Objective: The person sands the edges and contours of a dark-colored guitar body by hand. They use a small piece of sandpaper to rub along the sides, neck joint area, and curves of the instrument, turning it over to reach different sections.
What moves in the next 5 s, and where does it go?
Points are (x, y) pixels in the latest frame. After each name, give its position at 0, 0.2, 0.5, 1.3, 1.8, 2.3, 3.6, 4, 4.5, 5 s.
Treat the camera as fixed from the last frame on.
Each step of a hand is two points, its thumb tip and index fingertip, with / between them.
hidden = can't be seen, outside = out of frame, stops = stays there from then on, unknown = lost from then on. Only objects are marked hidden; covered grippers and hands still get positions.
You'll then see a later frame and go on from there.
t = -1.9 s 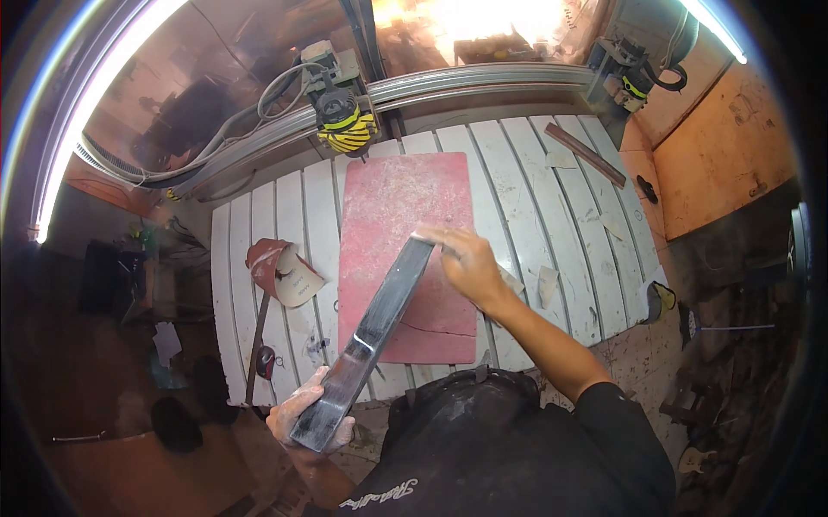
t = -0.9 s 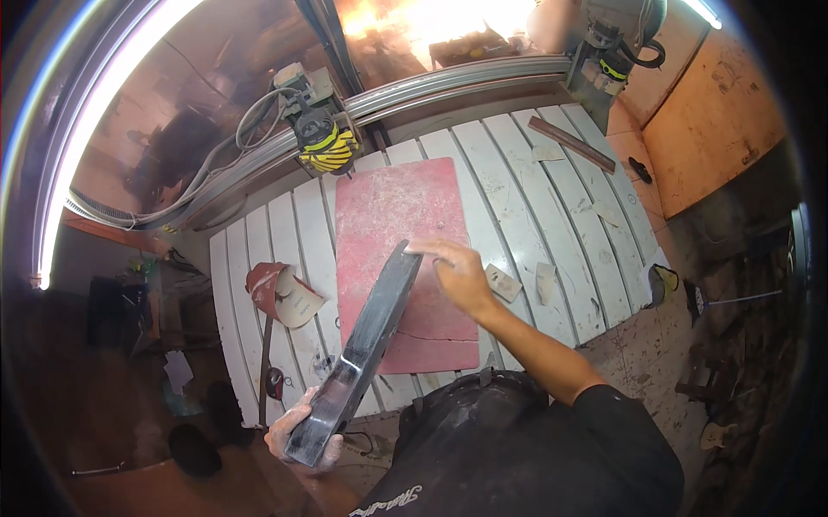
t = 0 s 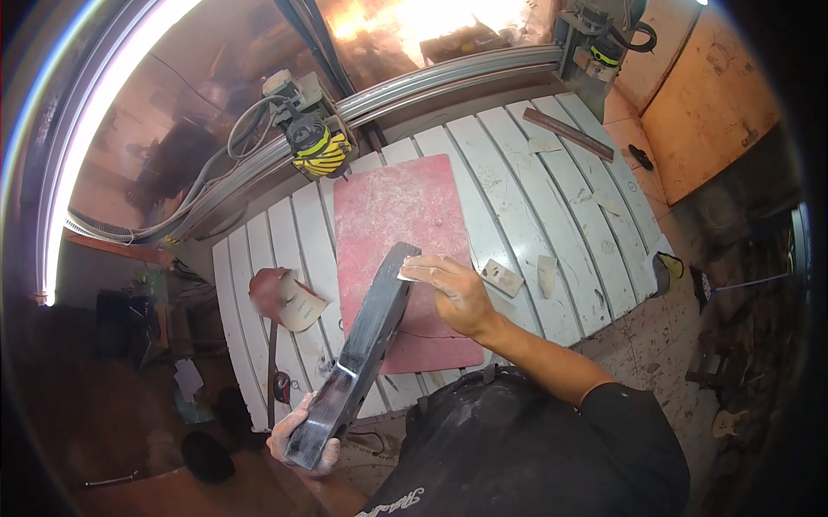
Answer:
dark guitar body: (358, 355) (358, 354) (360, 354) (368, 352) (367, 354) (364, 355) (368, 355) (374, 346) stops
small folded piece of sandpaper: (408, 270) (410, 259) (406, 274) (439, 247) (432, 255) (426, 259) (408, 291) (412, 272) (398, 306) (421, 258)
left hand: (340, 443)/(297, 408) (340, 442)/(298, 407) (346, 443)/(302, 409) (361, 437)/(316, 405) (365, 432)/(321, 404) (359, 439)/(315, 406) (368, 431)/(327, 402) (381, 415)/(339, 385) (397, 416)/(354, 382) (395, 414)/(351, 380)
right hand: (441, 274)/(410, 261) (441, 270)/(412, 257) (441, 277)/(410, 266) (444, 264)/(429, 245) (451, 263)/(432, 251) (448, 266)/(429, 257) (436, 290)/(409, 284) (440, 270)/(413, 263) (430, 295)/(399, 290) (442, 273)/(410, 260)

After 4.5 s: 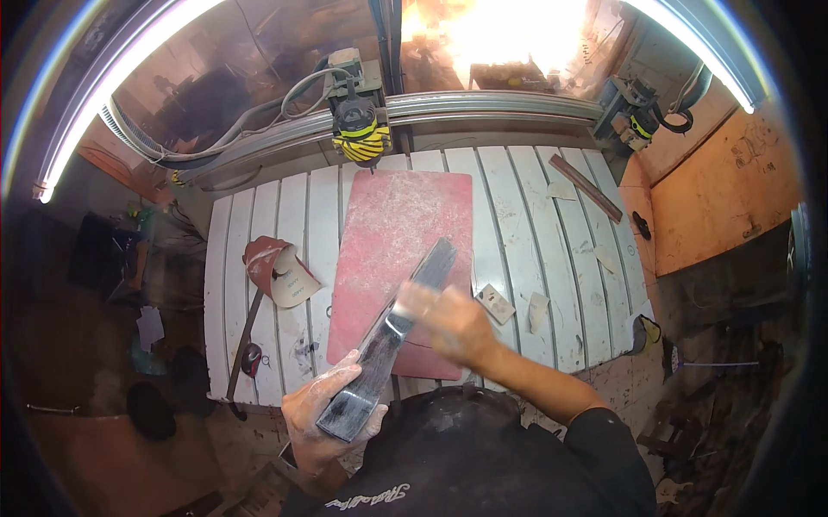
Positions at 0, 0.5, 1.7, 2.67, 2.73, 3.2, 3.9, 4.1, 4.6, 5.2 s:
dark guitar body: (388, 336) (389, 338) (380, 331) (324, 330) (317, 333) (317, 325) (382, 337) stops
small folded piece of sandpaper: (405, 305) (437, 265) (452, 279) (441, 328) (444, 332) (452, 322) (424, 277) (405, 297) (413, 304) (426, 266)
left hand: (388, 411)/(356, 369) (386, 409)/(352, 367) (368, 405)/(339, 365) (268, 398)/(246, 351) (252, 394)/(234, 348) (253, 372)/(233, 333) (390, 402)/(356, 351) (394, 402)/(363, 353) (400, 407)/(369, 362) (390, 407)/(358, 360)
right hand: (437, 302)/(411, 290) (451, 284)/(426, 264) (459, 272)/(445, 241) (445, 325)/(437, 328) (454, 326)/(442, 332) (460, 322)/(448, 319) (431, 320)/(403, 292) (429, 331)/(396, 306) (445, 322)/(409, 303) (455, 295)/(423, 273)

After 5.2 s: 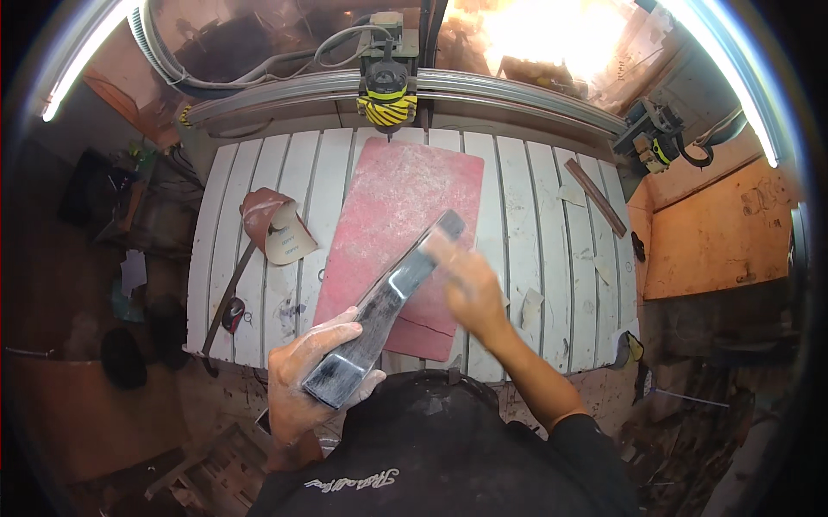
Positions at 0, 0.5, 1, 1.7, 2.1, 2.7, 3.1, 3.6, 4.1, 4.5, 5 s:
dark guitar body: (386, 306) (362, 291) (410, 264) (442, 259) (457, 270) (466, 277) (458, 275) (447, 278) stops
small folded piece of sandpaper: (433, 240) (450, 219) (518, 205) (524, 219) (511, 244) (519, 243) (516, 241) (525, 234) (531, 232) (513, 243) (522, 248)
left hand: (381, 381)/(356, 327) (337, 372)/(313, 322) (335, 324)/(304, 286) (467, 266)/(454, 221) (479, 274)/(471, 241) (483, 285)/(479, 254) (480, 282)/(474, 251) (486, 278)/(480, 247) (492, 281)/(489, 250) stops
right hand: (457, 276)/(430, 247) (448, 242)/(431, 211) (513, 230)/(498, 200) (521, 241)/(519, 210) (519, 263)/(516, 228) (520, 268)/(517, 232) (521, 275)/(519, 238) (526, 269)/(522, 232) (527, 267)/(522, 230) (526, 277)/(518, 238) (523, 272)/(518, 242)

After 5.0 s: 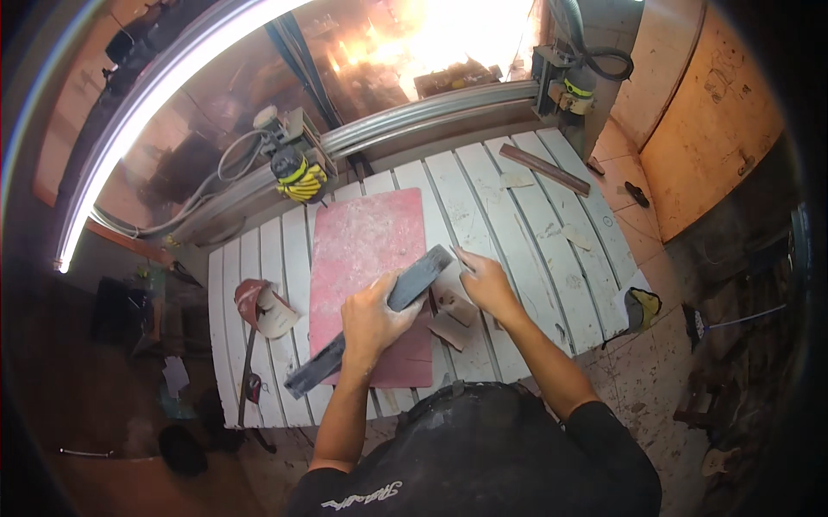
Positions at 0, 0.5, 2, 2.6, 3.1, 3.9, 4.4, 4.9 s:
small folded piece of sandpaper: (459, 256) (443, 253) (444, 262) (455, 254) (446, 259) (454, 251) (462, 256) (458, 257)
right hand: (467, 278)/(456, 251) (458, 279)/(440, 256) (464, 273)/(443, 256) (469, 270)/(449, 253) (467, 270)/(444, 253) (464, 272)/(455, 249) (461, 273)/(452, 252) (464, 282)/(454, 264)

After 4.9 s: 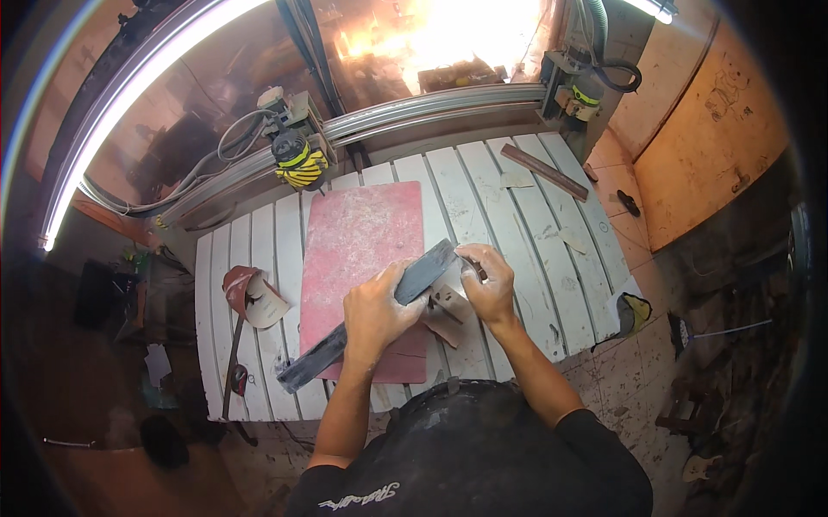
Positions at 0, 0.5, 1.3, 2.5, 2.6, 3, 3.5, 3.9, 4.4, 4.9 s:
small folded piece of sandpaper: (462, 252) (460, 256) (459, 256) (438, 241) (430, 243) (429, 253) (427, 254) (433, 245) (420, 259) (432, 253)
right hand: (467, 278)/(458, 259) (468, 275)/(457, 257) (471, 275)/(457, 257) (451, 271)/(433, 248) (449, 277)/(429, 251) (455, 275)/(431, 245) (449, 279)/(428, 250) (453, 269)/(431, 241) (449, 279)/(423, 252) (447, 282)/(425, 254)

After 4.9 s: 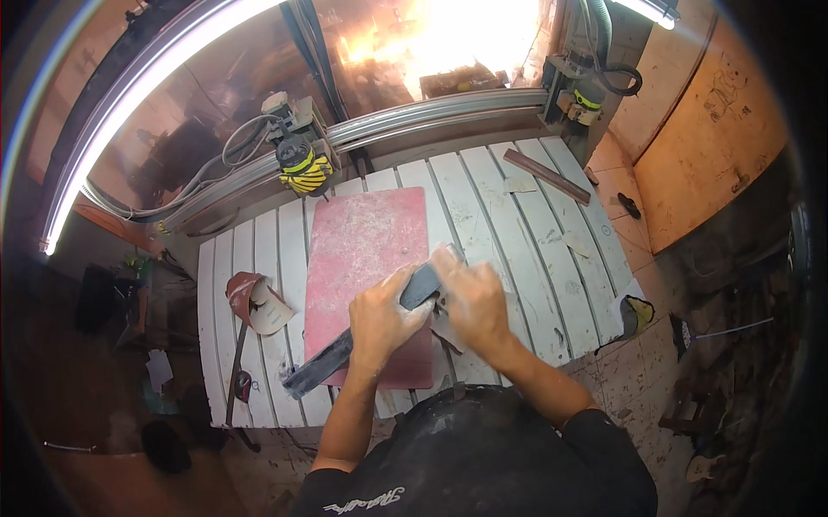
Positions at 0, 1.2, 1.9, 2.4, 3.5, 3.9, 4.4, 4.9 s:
dark guitar body: (376, 318) (380, 306) (382, 303) (375, 307) (377, 312) (379, 304) (371, 300) (370, 306)
small folded piece of sandpaper: (441, 257) (430, 262) (453, 245) (440, 248) (423, 266) (452, 242) (437, 233) (392, 267)
left hand: (430, 300)/(418, 265) (421, 290)/(405, 261) (422, 292)/(403, 265) (422, 293)/(403, 264) (427, 291)/(411, 262) (420, 288)/(402, 262) (377, 310)/(345, 292) (332, 349)/(300, 344)
right hand: (456, 287)/(434, 259) (455, 278)/(432, 259) (466, 275)/(451, 242) (459, 266)/(437, 246) (451, 278)/(427, 260) (459, 266)/(443, 240) (447, 261)/(435, 226) (413, 285)/(388, 268)

